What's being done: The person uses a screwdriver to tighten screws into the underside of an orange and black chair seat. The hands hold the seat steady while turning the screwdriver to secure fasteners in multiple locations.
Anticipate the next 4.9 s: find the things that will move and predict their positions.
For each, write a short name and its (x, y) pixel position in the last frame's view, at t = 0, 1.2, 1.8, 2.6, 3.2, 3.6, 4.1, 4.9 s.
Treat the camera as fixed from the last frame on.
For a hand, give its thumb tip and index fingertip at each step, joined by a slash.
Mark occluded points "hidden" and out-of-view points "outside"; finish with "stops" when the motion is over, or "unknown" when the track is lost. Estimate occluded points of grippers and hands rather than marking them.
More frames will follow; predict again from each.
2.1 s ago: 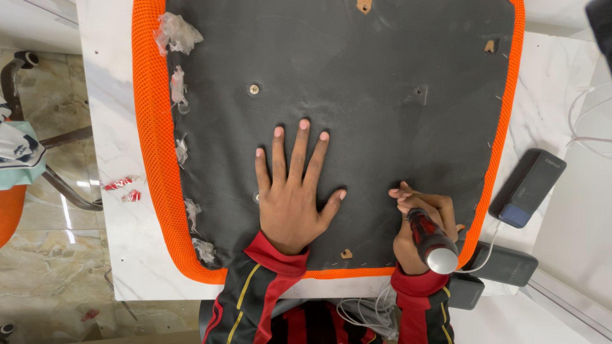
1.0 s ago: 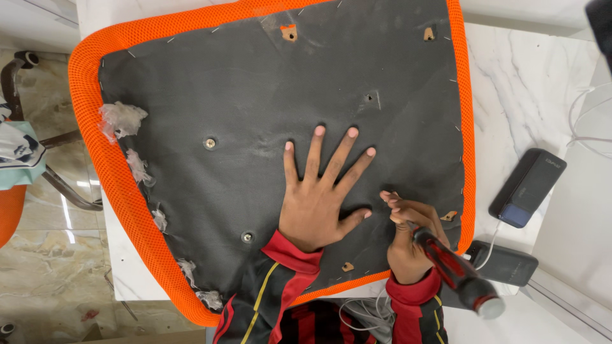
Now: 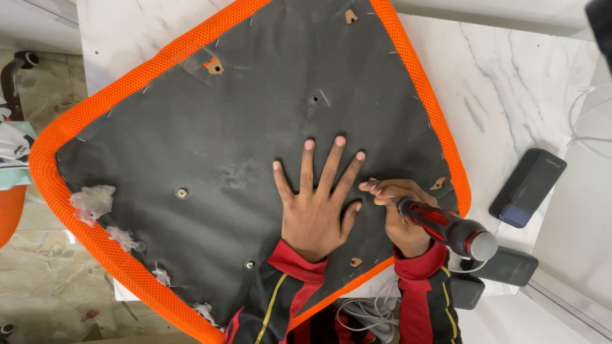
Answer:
orange and black chair seat: (253, 165) (281, 172) (293, 159) (293, 189) (293, 198) (294, 198) (290, 175) (290, 152)
red and black screwdriver: (430, 219) (472, 185) (480, 163) (449, 217) (458, 234) (461, 235) (454, 188) (463, 170)
small metal screw: hidden (375, 166) (383, 140) (382, 179) (380, 189) (382, 191) (379, 161) (381, 139)
left hand: (360, 198)/(360, 156) (364, 184)/(342, 124) (378, 164)/(375, 111) (377, 208)/(383, 164) (375, 219)/(375, 180) (380, 233)/(376, 181) (381, 201)/(374, 146) (382, 184)/(379, 124)
right hand: (381, 193)/(378, 197) (399, 165)/(396, 170) (403, 138)/(401, 140) (394, 182)/(393, 181) (395, 194)/(395, 193) (395, 195)/(397, 193) (395, 161)/(389, 164) (399, 138)/(395, 140)

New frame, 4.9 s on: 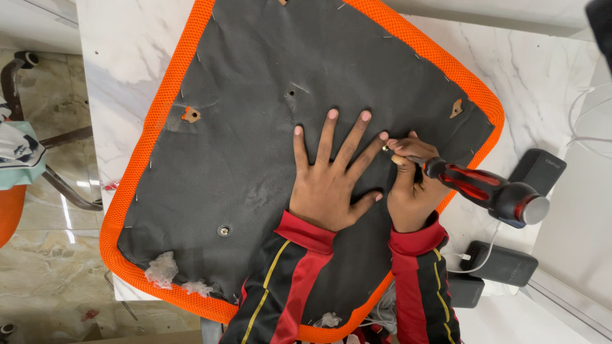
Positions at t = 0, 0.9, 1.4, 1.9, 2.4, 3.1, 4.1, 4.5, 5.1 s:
orange and black chair seat: (294, 159) (294, 163) (294, 165) (294, 164) (294, 164) (294, 166) (296, 171) stops
red and black screwdriver: (465, 181) (477, 165) (477, 185) (477, 191) (481, 188) (480, 192) (472, 189) (464, 181) (457, 176)
small metal screw: (384, 148) (386, 157) (385, 158) (386, 158) (386, 159) (386, 161) (388, 166) (387, 165) hidden
left hand: (383, 192)/(383, 133) (381, 200)/(381, 147) (380, 202)/(380, 149) (382, 201)/(380, 149) (379, 202)/(381, 150) (379, 205)/(381, 152) (380, 210)/(374, 154) (384, 193)/(380, 152) (388, 167)/(382, 167)
right hand: (402, 148)/(398, 150) (405, 151)/(402, 154) (403, 156)/(401, 158) (405, 159)/(402, 161) (406, 158)/(403, 160) (404, 160)/(403, 162) (404, 163)/(400, 165) (396, 162)/(399, 163) (394, 164)/(404, 162)

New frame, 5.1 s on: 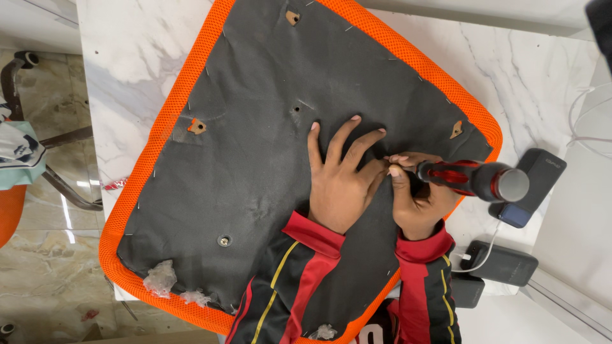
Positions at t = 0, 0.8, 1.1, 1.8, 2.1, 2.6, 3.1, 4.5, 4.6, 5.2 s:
red and black screwdriver: (455, 176) (459, 189) (463, 192) (456, 196) (478, 175) (465, 184) (446, 190) (467, 191) (466, 183) (442, 201)
left hand: (386, 166)/(380, 166) (389, 166)/(380, 164) (388, 167)/(379, 164) (377, 170)/(377, 154) (380, 171)/(380, 153) (379, 167)/(379, 153) (380, 169)/(378, 153) (383, 170)/(384, 142) stops
right hand: (392, 164)/(402, 162) (397, 165)/(396, 166) (391, 168)/(400, 161) (391, 167)/(400, 165) (408, 165)/(410, 159) (400, 170)/(402, 165) (396, 169)/(400, 166) (390, 166)/(401, 166) (390, 165)/(403, 162) (385, 168)/(394, 168)

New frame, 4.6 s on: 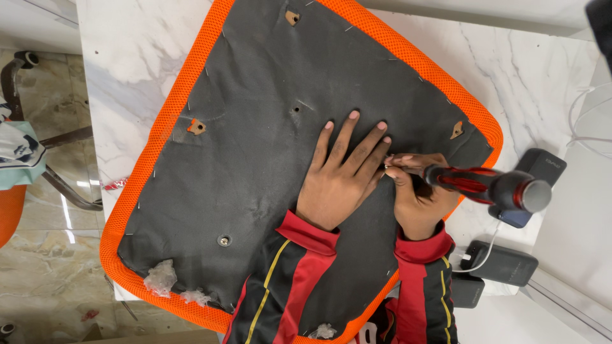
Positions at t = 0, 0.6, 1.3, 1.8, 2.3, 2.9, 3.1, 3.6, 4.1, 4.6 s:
red and black screwdriver: (467, 182) (443, 199) (446, 203) (479, 200) (485, 180) (493, 180) (473, 199) (441, 194) (439, 205) (483, 177)
left hand: (384, 169)/(384, 141) (383, 169)/(386, 143) (383, 168)/(388, 147) (386, 169)/(384, 157) (383, 173)/(383, 156) (384, 171)/(384, 158) (385, 169)/(387, 156) (384, 174)/(386, 156) (380, 176)/(385, 159) (380, 176)/(383, 161)
right hand: (391, 164)/(404, 161) (386, 167)/(395, 166) (392, 169)/(401, 164) (390, 169)/(413, 157) (395, 172)/(411, 156) (399, 169)/(413, 157) (386, 172)/(408, 160) (385, 169)/(400, 163) (383, 175)/(393, 168) (403, 163)/(408, 155)

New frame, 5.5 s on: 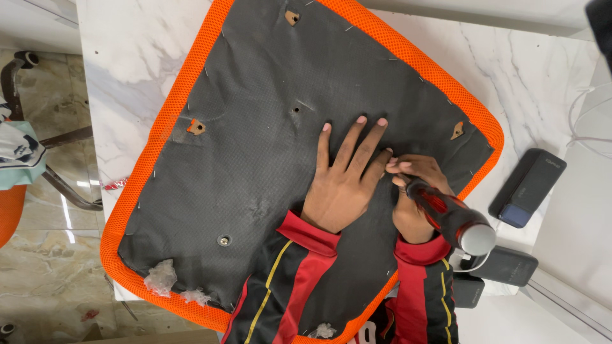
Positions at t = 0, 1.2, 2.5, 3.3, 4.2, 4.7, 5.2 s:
red and black screwdriver: (436, 206) (416, 252) (499, 175) (467, 196) (496, 186) (498, 194) (497, 191)
left hand: (381, 167)/(385, 149) (404, 189)/(412, 154) (388, 170)/(382, 163) (385, 168)/(382, 160) stops
right hand: (394, 170)/(404, 162) (378, 199)/(380, 176) (407, 168)/(413, 151) (397, 171)/(404, 167) (394, 167)/(411, 161) (409, 170)/(418, 165) (403, 167)/(422, 167)

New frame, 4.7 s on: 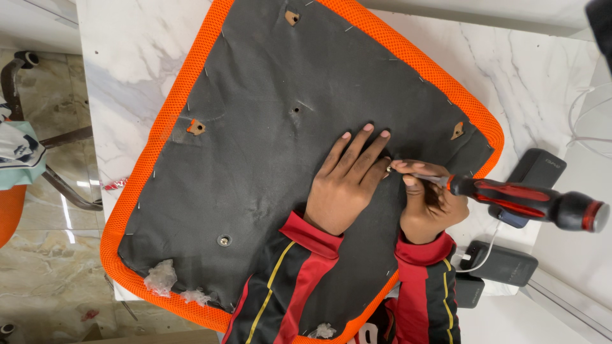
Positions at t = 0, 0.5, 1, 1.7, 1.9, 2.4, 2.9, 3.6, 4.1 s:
red and black screwdriver: (497, 194) (497, 192) (490, 193) (491, 199) (455, 227) (431, 226) (475, 189) (489, 194) (502, 188)
right hand: (408, 170)/(417, 165) (402, 168)/(421, 168) (394, 177)/(410, 168) (401, 174)/(408, 170) (388, 178)/(398, 174) (381, 177)/(397, 170) (397, 171)/(402, 167) (404, 174)/(407, 167) (412, 167)/(411, 162)

